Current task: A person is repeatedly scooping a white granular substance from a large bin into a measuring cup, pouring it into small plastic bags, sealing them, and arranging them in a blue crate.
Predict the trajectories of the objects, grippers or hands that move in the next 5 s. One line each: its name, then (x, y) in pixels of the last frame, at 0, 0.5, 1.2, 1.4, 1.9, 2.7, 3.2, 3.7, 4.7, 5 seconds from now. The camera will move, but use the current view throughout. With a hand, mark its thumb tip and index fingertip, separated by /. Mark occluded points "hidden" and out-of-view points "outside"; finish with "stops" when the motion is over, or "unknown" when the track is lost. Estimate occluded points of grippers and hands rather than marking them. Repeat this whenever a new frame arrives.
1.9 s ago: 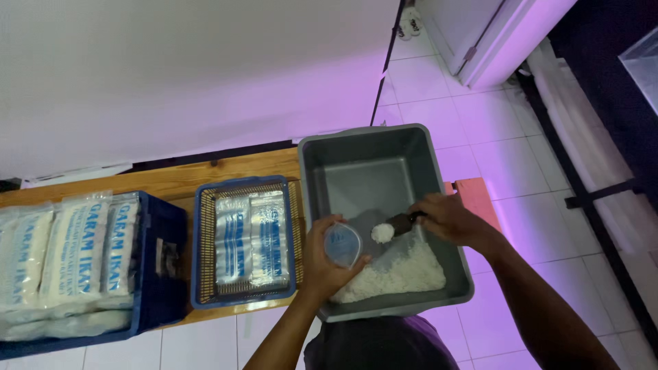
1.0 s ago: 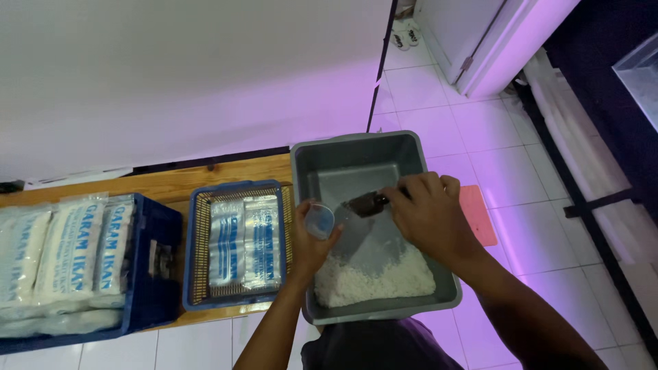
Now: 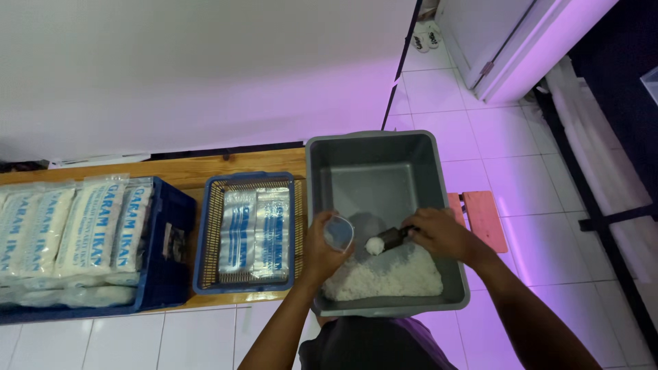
small black scoop: (390, 238) (357, 229) (357, 270) (366, 265) (383, 219) (357, 223) (354, 258) (391, 219) (362, 272) (377, 263)
left hand: (355, 243)/(333, 213) (364, 239)/(345, 207) (348, 237)/(327, 207) (349, 238)/(326, 211) (359, 248)/(342, 214) (347, 240)/(325, 209) (345, 240)/(320, 210) (356, 250)/(342, 216) (345, 242)/(325, 210) (346, 245)/(325, 212)
right hand: (410, 236)/(406, 229) (378, 227)/(371, 224) (367, 255)/(369, 262) (380, 247)/(371, 248) (408, 219)/(407, 208) (370, 213)/(370, 213) (365, 252)/(362, 250) (415, 214)/(412, 208) (375, 253)/(369, 254) (386, 251)/(380, 251)

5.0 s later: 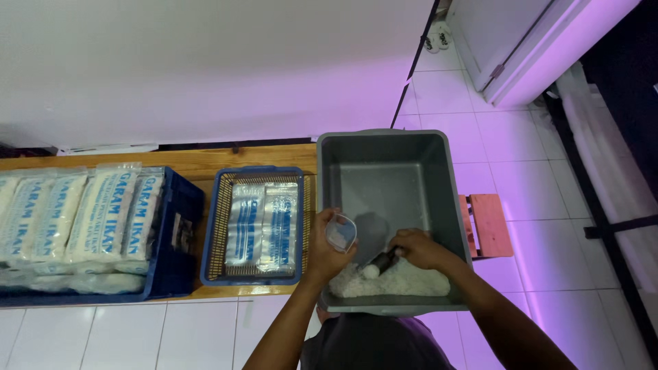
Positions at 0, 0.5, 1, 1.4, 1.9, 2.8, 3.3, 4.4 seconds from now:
small black scoop: (382, 262) (394, 214) (391, 202) (359, 251) (388, 250) (388, 204) (351, 266) (370, 229)
clear plastic salt bag with blue print: (341, 233) (356, 235) (349, 234) (340, 230) (342, 236) (350, 237) (342, 236) (358, 238)
left hand: (354, 243)/(334, 210) (367, 247)/(354, 212) (361, 244)/(346, 209) (353, 241)/(338, 207) (355, 247)/(341, 212) (362, 248)/(350, 215) (354, 246)/(339, 209) (372, 247)/(358, 212)
right hand: (393, 250)/(386, 250) (423, 210)/(419, 201) (423, 199)/(412, 191) (370, 227)/(358, 231) (402, 240)/(397, 239) (427, 205)/(414, 193) (358, 241)/(357, 240) (385, 225)/(385, 223)

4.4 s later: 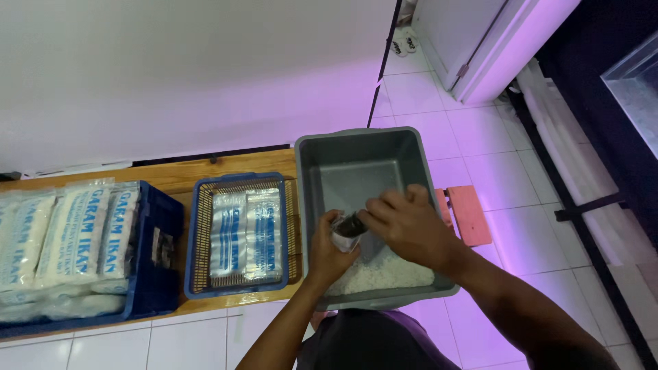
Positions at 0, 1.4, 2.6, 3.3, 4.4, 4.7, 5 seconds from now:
small black scoop: (353, 225) (390, 218) (343, 266) (375, 210) (354, 272) (376, 246) (377, 215)
clear plastic salt bag with blue print: (342, 236) (342, 239) (322, 230) (339, 234) (321, 232) (325, 234) (335, 233)
left hand: (356, 244)/(340, 211) (354, 250)/(338, 219) (333, 239)/(313, 209) (351, 245)/(336, 214) (333, 242)/(315, 211) (337, 242)/(319, 213) (347, 243)/(330, 212)
right hand: (366, 220)/(367, 218) (412, 209)/(405, 205) (348, 254)/(354, 256) (398, 203)/(396, 196) (359, 256)/(354, 255) (388, 234)/(384, 234) (398, 208)/(395, 200)

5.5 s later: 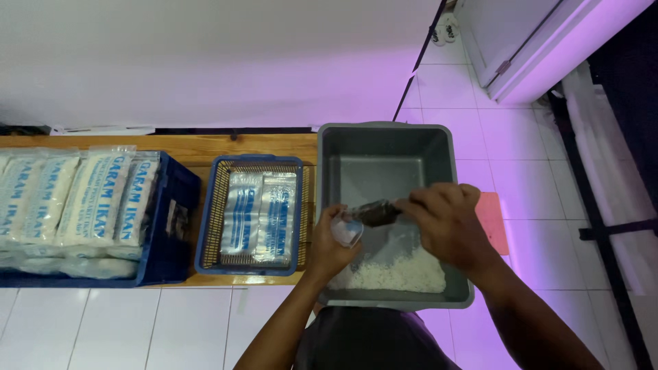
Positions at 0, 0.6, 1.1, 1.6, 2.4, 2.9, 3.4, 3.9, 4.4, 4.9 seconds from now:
small black scoop: (377, 213) (346, 264) (396, 240) (365, 225) (377, 268) (402, 234) (365, 225) (365, 219) (364, 265) (394, 218)
clear plastic salt bag with blue print: (347, 230) (333, 223) (342, 229) (348, 229) (339, 226) (347, 230) (348, 230) (342, 227) (336, 227) (348, 230)
left hand: (357, 238)/(345, 208) (346, 235)/(328, 201) (355, 241)/(341, 206) (362, 239)/(349, 206) (350, 228)/(336, 204) (357, 241)/(344, 206) (361, 240)/(349, 206) (354, 235)/(338, 203) (347, 236)/(333, 206) (359, 238)/(346, 206)
right hand: (414, 210)/(404, 206) (355, 250)/(355, 257) (411, 229)/(409, 231) (396, 220)/(386, 222) (383, 250)/(383, 256) (420, 225)/(416, 222) (388, 223)/(384, 220) (369, 215)/(369, 219) (372, 254)/(369, 252) (419, 211)/(414, 203)

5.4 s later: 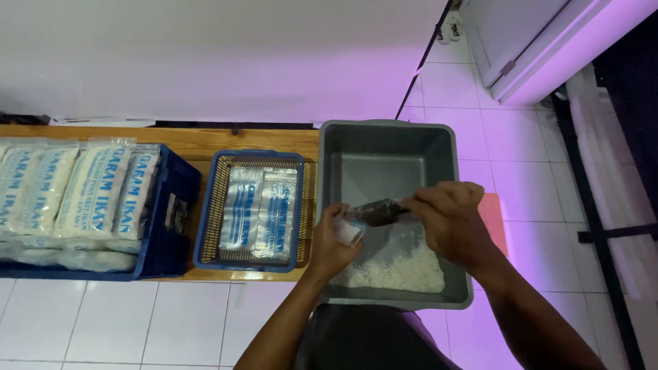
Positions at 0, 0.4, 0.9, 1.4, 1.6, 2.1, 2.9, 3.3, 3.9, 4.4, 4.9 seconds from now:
small black scoop: (379, 212) (364, 245) (379, 258) (389, 217) (374, 229) (388, 250) (409, 237) (380, 225) (375, 243) (388, 257) (391, 246)
left hand: (360, 236)/(347, 205) (348, 238)/(336, 204) (354, 239)/(339, 204) (361, 237)/(348, 207) (361, 237)/(349, 206) (351, 241)/(337, 207) (356, 242)/(344, 208) (364, 241)/(354, 207) (352, 240)/(337, 208) (350, 245)/(336, 213) (367, 243)/(357, 212)
right hand: (417, 207)/(406, 203) (373, 238)/(375, 238) (388, 246)/(384, 246) (408, 207)/(406, 199) (392, 221)/(387, 219) (393, 234)/(392, 232) (421, 227)/(416, 226) (400, 221)/(390, 210) (384, 229)/(382, 228) (402, 242)/(395, 241) (399, 227)/(393, 222)

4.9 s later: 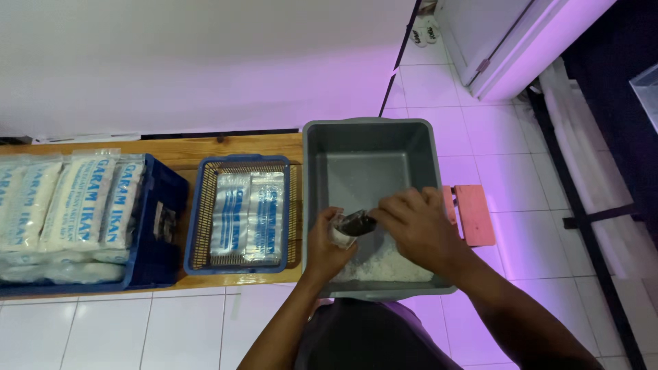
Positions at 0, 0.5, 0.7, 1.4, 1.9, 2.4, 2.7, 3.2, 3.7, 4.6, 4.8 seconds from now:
small black scoop: (357, 224) (413, 261) (409, 267) (430, 259) stops
clear plastic salt bag with blue print: (340, 232) (339, 234) (344, 236) (355, 224) (350, 227) (356, 235) (356, 238) (359, 245) (359, 250) (341, 231) (346, 229)
left hand: (353, 240)/(341, 210) (347, 245)/(334, 213) (353, 247)/(342, 212) (374, 237)/(368, 225) (366, 238)/(360, 224) (373, 248)/(368, 229) (370, 248)/(366, 232) (368, 256)/(363, 242) (369, 257)/(363, 242) (347, 222)/(345, 217) (361, 254)/(343, 216)
right hand: (381, 220)/(375, 216) (426, 256)/(422, 257) (417, 264)/(411, 250) (356, 264)/(363, 223) (356, 270)/(355, 261) (353, 276)/(355, 258) (371, 267)/(366, 221) (395, 199)/(387, 207) (368, 219)/(369, 225) (349, 268)/(346, 259) (351, 268)/(343, 251)

